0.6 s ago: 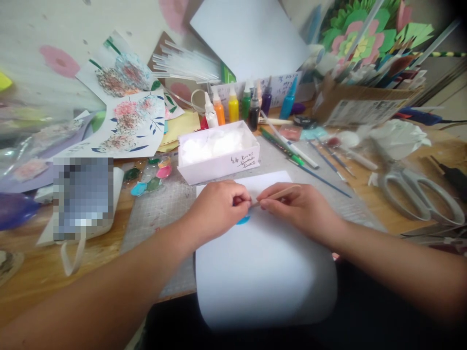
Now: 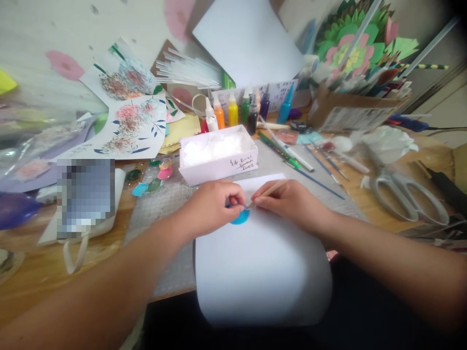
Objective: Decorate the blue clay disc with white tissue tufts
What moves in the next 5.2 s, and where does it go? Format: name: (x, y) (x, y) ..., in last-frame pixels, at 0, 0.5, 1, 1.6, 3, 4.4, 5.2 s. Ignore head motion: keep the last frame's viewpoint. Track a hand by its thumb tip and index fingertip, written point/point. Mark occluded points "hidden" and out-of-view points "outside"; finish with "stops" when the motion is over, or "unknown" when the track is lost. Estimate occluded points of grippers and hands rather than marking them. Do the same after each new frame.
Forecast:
thin wooden stick: (267, 193) (261, 129) (242, 121) (271, 144) (284, 192) (277, 159) (272, 157)
white tissue piece: (247, 207) (228, 201) stops
small bunch of white tissue squares: hidden hidden (234, 140) (260, 180) (254, 186) stops
white tissue piece: hidden hidden hidden hidden (253, 208) (237, 200) (237, 200)
left hand: (240, 207)/(243, 210) (213, 184)/(223, 185) (211, 181)/(217, 184) (229, 185)/(233, 177) (243, 210)/(241, 218) (227, 186)/(225, 192) (237, 191)/(233, 180)
right hand: (255, 201)/(258, 210) (273, 136)/(268, 161) (225, 135)/(231, 135) (264, 164)/(273, 171) (271, 199)/(275, 208) (282, 176)/(275, 177) (256, 171)/(262, 180)

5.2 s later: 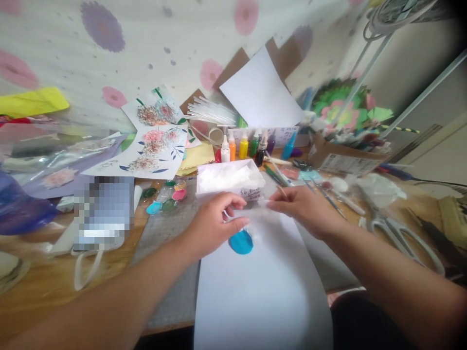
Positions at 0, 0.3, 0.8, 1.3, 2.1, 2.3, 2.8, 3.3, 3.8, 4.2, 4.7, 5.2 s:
thin wooden stick: (281, 192) (282, 208) (289, 243) (282, 233) (279, 242) (275, 237) (290, 198) (288, 200) (289, 220) (277, 238) (284, 244) (281, 243)
white tissue piece: (259, 205) (261, 232) (259, 242) (259, 237) (253, 243) (252, 242) (255, 242) (255, 242) (255, 242) hidden hidden hidden
white tissue piece: hidden hidden hidden hidden hidden hidden hidden (250, 213) (241, 243) (251, 263) (255, 243) (257, 241)
left hand: (249, 220)/(246, 209) (256, 231)/(251, 236) (242, 253)/(244, 259) (249, 249)/(247, 256) (253, 230)/(249, 236) (245, 214)/(240, 221) (238, 208)/(234, 216) (243, 214)/(241, 212) (240, 242)/(234, 244) (246, 260)/(242, 265) (245, 243)/(244, 251) (248, 244)/(249, 250)
right hand: (266, 203)/(271, 211) (269, 221)/(268, 230) (272, 247)/(268, 258) (270, 233)/(278, 257) (265, 241)/(258, 246) (261, 239)/(256, 245) (286, 208)/(279, 210) (276, 209)/(278, 219) (274, 221)/(267, 238) (268, 237)/(270, 256) (275, 242)/(273, 263) (266, 243)/(259, 253)

